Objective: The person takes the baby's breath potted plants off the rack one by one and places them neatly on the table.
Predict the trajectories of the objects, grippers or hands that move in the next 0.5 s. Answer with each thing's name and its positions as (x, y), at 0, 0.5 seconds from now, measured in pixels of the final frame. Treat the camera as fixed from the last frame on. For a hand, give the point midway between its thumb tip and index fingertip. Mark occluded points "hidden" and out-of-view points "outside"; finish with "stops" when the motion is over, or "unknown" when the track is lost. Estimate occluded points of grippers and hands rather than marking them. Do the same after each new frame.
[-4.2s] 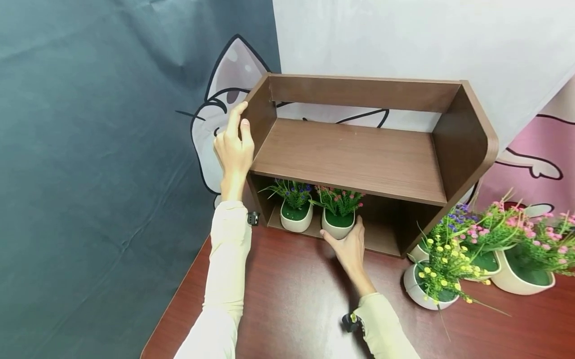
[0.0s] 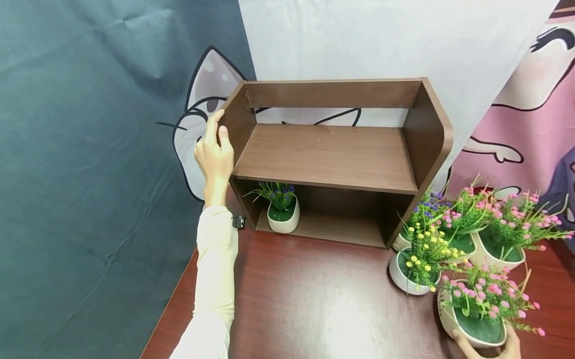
pink baby's breath in white pot: (479, 309) (473, 292)
right hand: (477, 326) (479, 309)

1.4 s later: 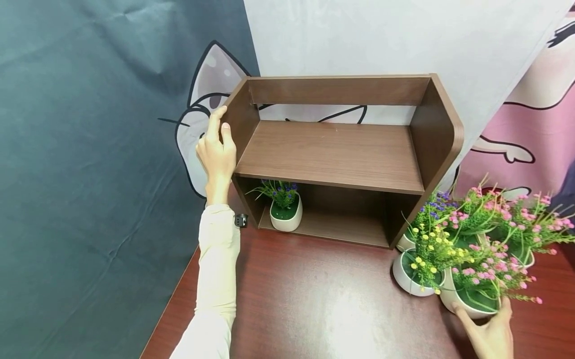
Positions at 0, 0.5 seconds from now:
right hand: (486, 303) (486, 327)

